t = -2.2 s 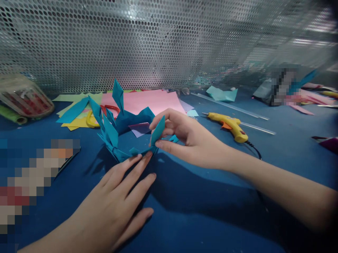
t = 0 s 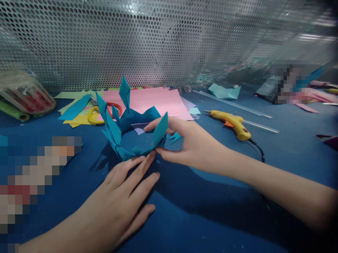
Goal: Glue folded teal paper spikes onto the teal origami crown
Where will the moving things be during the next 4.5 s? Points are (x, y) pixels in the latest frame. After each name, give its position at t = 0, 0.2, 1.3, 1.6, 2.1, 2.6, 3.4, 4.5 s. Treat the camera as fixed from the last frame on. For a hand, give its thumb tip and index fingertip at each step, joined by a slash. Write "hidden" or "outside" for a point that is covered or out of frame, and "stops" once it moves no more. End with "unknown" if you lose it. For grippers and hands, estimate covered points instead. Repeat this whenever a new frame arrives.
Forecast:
teal origami crown: (134, 131) (134, 131) (147, 109) (146, 121) (143, 128) stops
folded teal paper spike: hidden hidden hidden hidden hidden (195, 143) (164, 183) (153, 173)
left hand: (143, 194)/(157, 174) (145, 194)/(158, 175) (141, 182)/(141, 156) (140, 185)/(145, 161) (141, 183)/(146, 161) (144, 185)/(146, 191) (143, 201)/(168, 192) (146, 177)/(142, 179)
right hand: (161, 148)/(149, 137) (161, 148)/(150, 135) (159, 134)/(156, 138) (156, 140)/(149, 140) (161, 133)/(154, 131) (191, 138)/(190, 129) (177, 179)/(170, 184) unknown

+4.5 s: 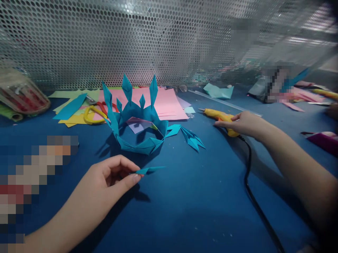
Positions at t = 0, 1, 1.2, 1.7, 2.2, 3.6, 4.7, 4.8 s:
yellow hot glue gun: hidden (238, 94) (226, 107) (193, 151) (190, 156) (194, 165) (197, 174) (197, 174)
left hand: (142, 174)/(138, 176) (136, 172)/(132, 175) (136, 172)/(129, 171) (140, 175)/(131, 173) stops

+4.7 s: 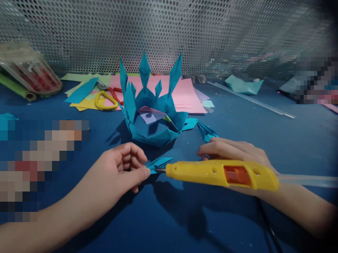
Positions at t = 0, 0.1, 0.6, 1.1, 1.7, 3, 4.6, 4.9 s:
folded teal paper spike: (157, 165) (157, 165) (158, 166) (158, 168) (157, 168) (156, 167) (161, 164) (165, 171)
yellow hot glue gun: (223, 174) (223, 175) (227, 183) (224, 190) (217, 190) (226, 177) hidden (254, 121)
left hand: (153, 169)/(144, 165) (152, 170)/(144, 165) (151, 174)/(144, 167) (151, 175)/(143, 168) (149, 175)/(143, 168) (152, 171)/(142, 165) (149, 167)/(148, 166) (152, 173)/(149, 173)
right hand: (203, 166)/(201, 159) (206, 166)/(202, 160) (209, 163)/(204, 163) (210, 165)/(201, 163) (206, 166)/(197, 164) (209, 156)/(205, 157) unknown

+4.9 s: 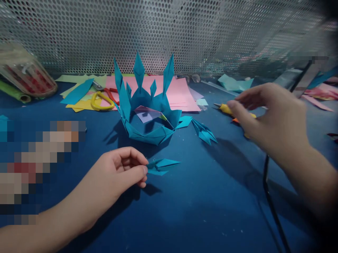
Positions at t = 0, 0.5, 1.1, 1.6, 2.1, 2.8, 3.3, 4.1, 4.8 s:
folded teal paper spike: (161, 166) (169, 174) (167, 173) (169, 173) (164, 174) (166, 177) (167, 179) (169, 180) (170, 180)
left hand: (148, 168)/(145, 169) (164, 185)/(162, 174) (167, 191)/(159, 182) (163, 190)/(159, 188) (157, 191)/(153, 192) (161, 194)/(153, 201) (155, 200)/(151, 199) (161, 197)/(153, 198) (171, 200)/(161, 193)
right hand: (227, 107)/(235, 108) (179, 178)/(176, 183) (173, 174)/(173, 180) (167, 184)/(170, 171) (171, 181)/(171, 186) (177, 183)/(172, 185) (168, 187)/(173, 191) (164, 197)/(177, 176) (164, 202)/(176, 186)

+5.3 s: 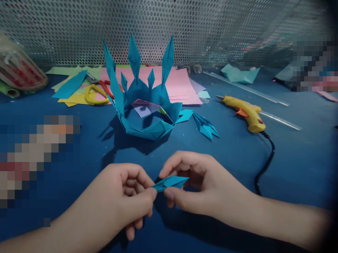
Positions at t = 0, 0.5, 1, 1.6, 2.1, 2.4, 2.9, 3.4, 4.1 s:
folded teal paper spike: (171, 183) (174, 190) (176, 189) (173, 185) (175, 189) (176, 187) (172, 180) (176, 180) (172, 171)
left hand: (161, 197)/(153, 197) (161, 207)/(155, 199) (164, 200)/(158, 200) (160, 196)/(154, 202) (157, 193)/(153, 214) (155, 192)/(151, 215) (154, 190)/(149, 205) (156, 187)/(153, 205) (168, 184)/(156, 192)
right hand: (163, 203)/(162, 180) (166, 210)/(161, 196) (168, 211)/(166, 198) (162, 207)/(165, 190) (164, 211)/(165, 195) (159, 207)/(170, 205) (158, 208)/(159, 190) (161, 204)/(172, 192) (163, 188)/(167, 173)

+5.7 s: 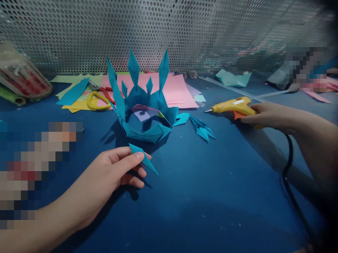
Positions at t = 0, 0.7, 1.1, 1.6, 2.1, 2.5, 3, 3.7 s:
yellow hot glue gun: (236, 108) (241, 109) (209, 140) (209, 148) (208, 148) (209, 148) (211, 151) (211, 152)
left hand: (147, 152)/(149, 166) (152, 149)/(143, 171) (149, 155)/(146, 164) (150, 153)/(144, 168) (148, 153)/(144, 167) (151, 152)/(144, 167) (150, 153)/(142, 166) (150, 155)/(146, 166)
right hand: (238, 116)/(242, 120) (216, 125)/(225, 119) (192, 144)/(201, 145) (187, 147)/(201, 150) (189, 147)/(200, 150) (188, 147)/(204, 150) (190, 144)/(207, 150) (188, 146)/(206, 152)

